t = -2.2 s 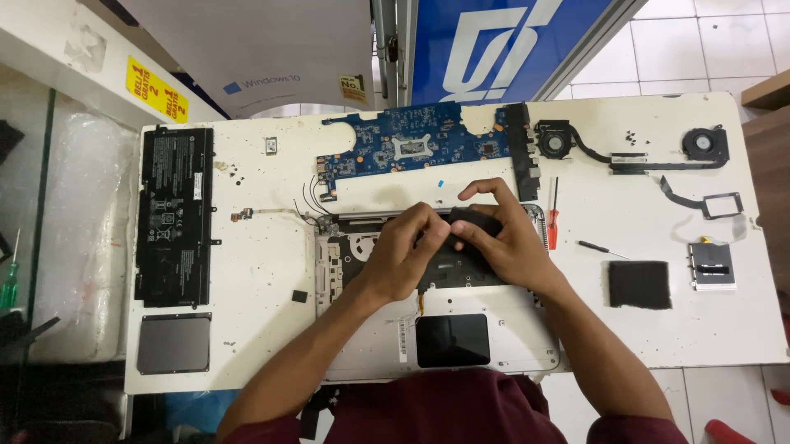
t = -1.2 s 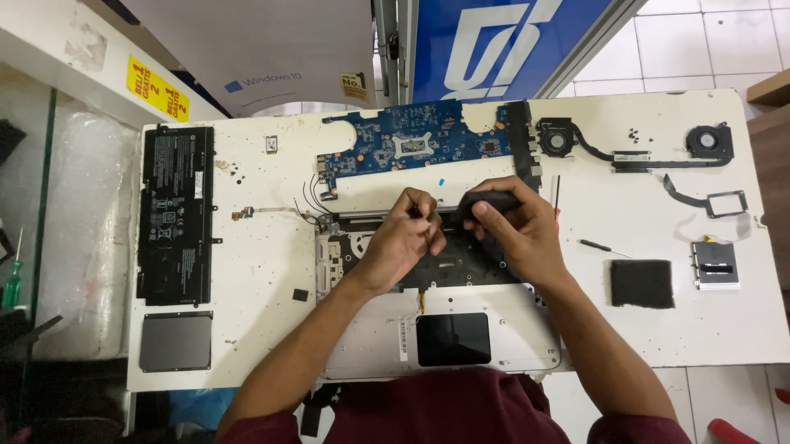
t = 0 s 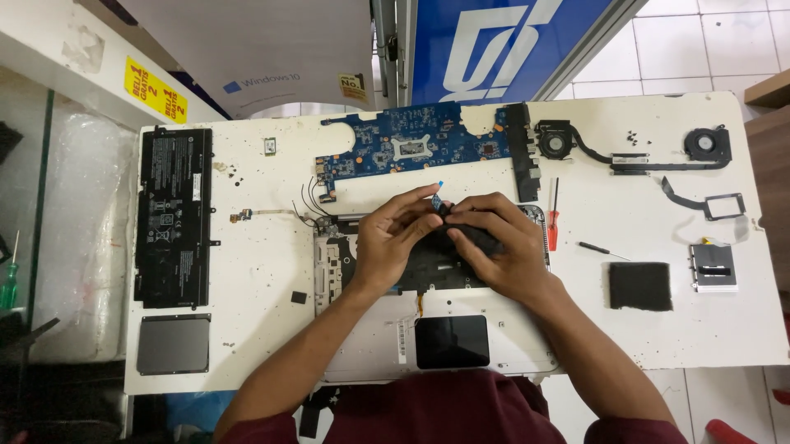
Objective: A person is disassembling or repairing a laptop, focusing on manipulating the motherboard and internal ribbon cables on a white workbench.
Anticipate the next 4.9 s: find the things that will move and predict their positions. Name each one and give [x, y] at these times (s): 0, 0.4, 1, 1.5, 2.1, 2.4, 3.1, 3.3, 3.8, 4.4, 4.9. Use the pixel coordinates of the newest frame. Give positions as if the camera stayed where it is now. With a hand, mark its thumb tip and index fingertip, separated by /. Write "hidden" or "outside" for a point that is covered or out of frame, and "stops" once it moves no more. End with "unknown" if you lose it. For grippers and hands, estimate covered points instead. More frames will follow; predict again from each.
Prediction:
black foam sponge: [479, 234] [481, 235] [487, 233] [485, 245] [486, 246] [487, 245] [495, 239] [494, 240] [474, 244] stops
small blue circuit board: [438, 206] [441, 215] [443, 225] [442, 231] [441, 229] [442, 228] [442, 230] [443, 231] [446, 228] hidden hidden
left hand: [438, 218]/[434, 187] [440, 220]/[442, 201] [442, 226]/[447, 210] [443, 234]/[449, 218] [439, 232]/[446, 216] [438, 229]/[443, 214] [437, 230]/[444, 216] [440, 230]/[444, 214] [446, 237]/[458, 210] [456, 246]/[455, 213] [457, 248]/[455, 219]
right hand: [448, 226]/[446, 218] [455, 230]/[456, 224] [462, 221]/[463, 218] [452, 243]/[453, 240] [459, 241]/[463, 236] [457, 235]/[461, 235] [467, 227]/[468, 227] [463, 229]/[465, 228] [467, 227]/[455, 229] [466, 225]/[457, 228] [471, 222]/[460, 229]

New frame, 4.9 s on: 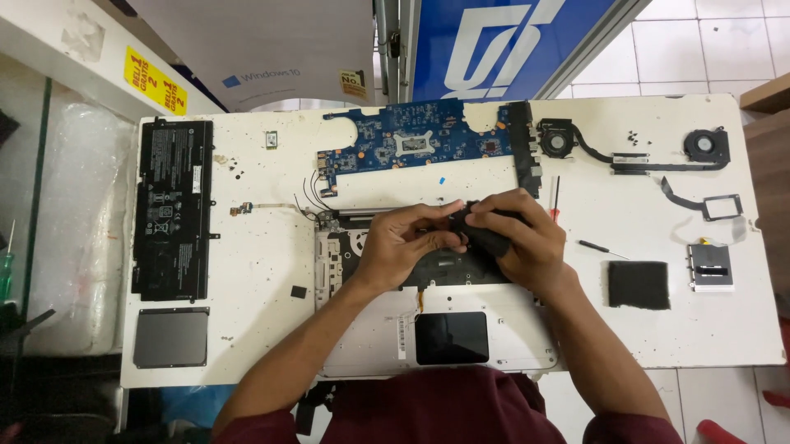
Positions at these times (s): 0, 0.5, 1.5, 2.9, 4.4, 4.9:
small blue circuit board: hidden hidden [454, 228] [447, 215] [456, 214] [453, 210]
left hand: [462, 243]/[461, 213] [463, 242]/[464, 208] [460, 243]/[464, 211] [460, 236]/[451, 189] [463, 245]/[456, 199] [460, 242]/[452, 201]
right hand: [478, 216]/[467, 222] [476, 213]/[464, 219] [491, 201]/[480, 208] [470, 216]/[459, 212] [470, 214]/[465, 212] [465, 218]/[458, 213]

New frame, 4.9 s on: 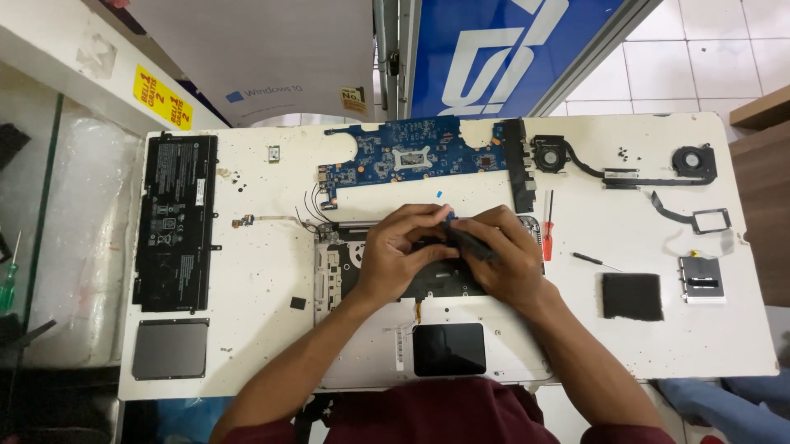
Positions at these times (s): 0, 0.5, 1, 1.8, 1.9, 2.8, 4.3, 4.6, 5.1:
black foam sponge: [473, 243] [475, 240] [478, 235] [476, 238] [482, 233] [474, 248] [469, 262] [470, 257] [476, 266]
small blue circuit board: [449, 223] [451, 228] [455, 238] [451, 228] [458, 240] [446, 226] [450, 234] [453, 232] [449, 240]
left hand: [456, 254]/[448, 214] [459, 254]/[447, 218] [460, 259]/[447, 229] [456, 252]/[431, 211] [460, 260]/[437, 215] [453, 251]/[428, 209] [447, 261]/[440, 209] [449, 262]/[438, 208] [445, 268]/[436, 213]
right hand: [460, 231]/[454, 226] [464, 228]/[458, 223] [467, 225]/[459, 217] [465, 228]/[458, 221] [470, 222]/[464, 214] [459, 238]/[451, 232] [452, 255]/[447, 249] [457, 246]/[455, 241] [458, 260]/[452, 260]

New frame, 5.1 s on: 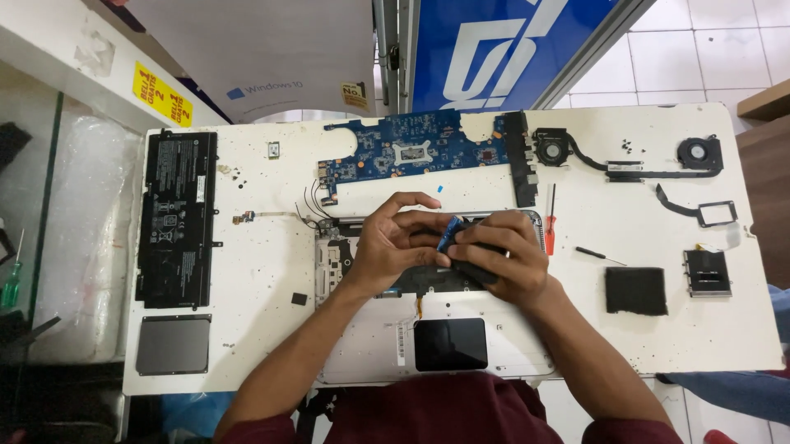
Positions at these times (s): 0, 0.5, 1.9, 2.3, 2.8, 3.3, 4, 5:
black foam sponge: [475, 260] [479, 255] [476, 256] [483, 260] [484, 246] [492, 242] [496, 242] [492, 262]
small blue circuit board: [448, 234] [447, 236] [446, 240] [451, 238] [450, 250] [453, 248] stops
left hand: [444, 262]/[436, 207] [441, 261]/[433, 208] [447, 262]/[438, 246] [449, 266]/[440, 250] [453, 269]/[443, 248] [450, 274]/[444, 252] stops
right hand: [457, 254]/[451, 254] [465, 247]/[457, 238] [461, 248]/[448, 253] [469, 264]/[458, 259] [470, 244]/[457, 243] [474, 243]/[464, 235] [473, 248]/[471, 237] [470, 266]/[468, 256]

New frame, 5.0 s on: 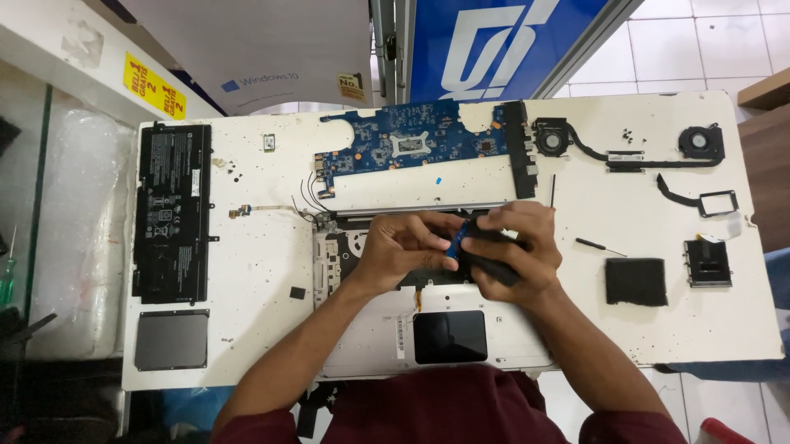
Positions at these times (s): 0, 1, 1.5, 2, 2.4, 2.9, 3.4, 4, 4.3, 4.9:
black foam sponge: [491, 253] [478, 255] [477, 242] [482, 236] [483, 241] [484, 240] [475, 252] [469, 254] [470, 251] [484, 255]
small blue circuit board: [458, 241] [448, 241] [449, 239] [448, 227] [448, 227] [447, 226] [447, 229] [444, 236] [444, 237] [450, 232]
left hand: [454, 268]/[447, 246] [449, 260]/[441, 242] [449, 257]/[441, 239] [446, 252]/[433, 241] [447, 253]/[433, 242] [444, 254]/[430, 243] [444, 255]/[430, 244] [444, 254]/[433, 242] [445, 258]/[433, 243] [443, 249]/[433, 240]
right hand: [469, 258]/[467, 247] [455, 247]/[453, 247] [459, 224]/[458, 227] [463, 225]/[457, 224] [461, 225]/[459, 226] [466, 222]/[461, 223] [458, 234]/[453, 236] [451, 238]/[445, 240] [453, 234]/[448, 236] [466, 247]/[458, 244]

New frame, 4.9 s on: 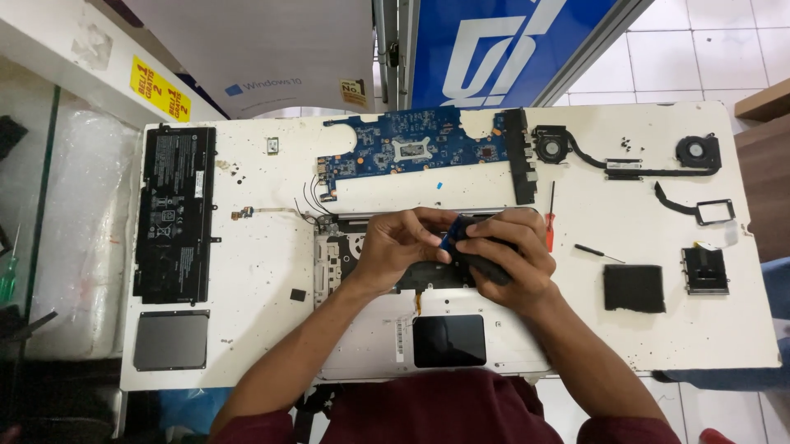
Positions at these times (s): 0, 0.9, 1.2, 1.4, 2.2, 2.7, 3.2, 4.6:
black foam sponge: [485, 258] [487, 239] [486, 238] [485, 239] [497, 245] [562, 321] [582, 335] [579, 330]
small blue circuit board: [452, 236] [452, 220] [447, 221] [445, 222] [450, 232] [524, 284] [560, 296] [557, 294]
left hand: [445, 252]/[435, 243] [440, 225]/[441, 214] [433, 212]/[433, 228] [431, 210]/[429, 227] [434, 222]/[449, 212] [518, 277]/[525, 264] [554, 294]/[559, 281] [553, 286]/[547, 277]
right hand: [468, 249]/[460, 247] [459, 227]/[462, 215] [459, 224]/[458, 216] [458, 223]/[457, 215] [452, 247]/[462, 223] [526, 295]/[535, 295] [555, 308]/[565, 317] [557, 304]/[564, 309]

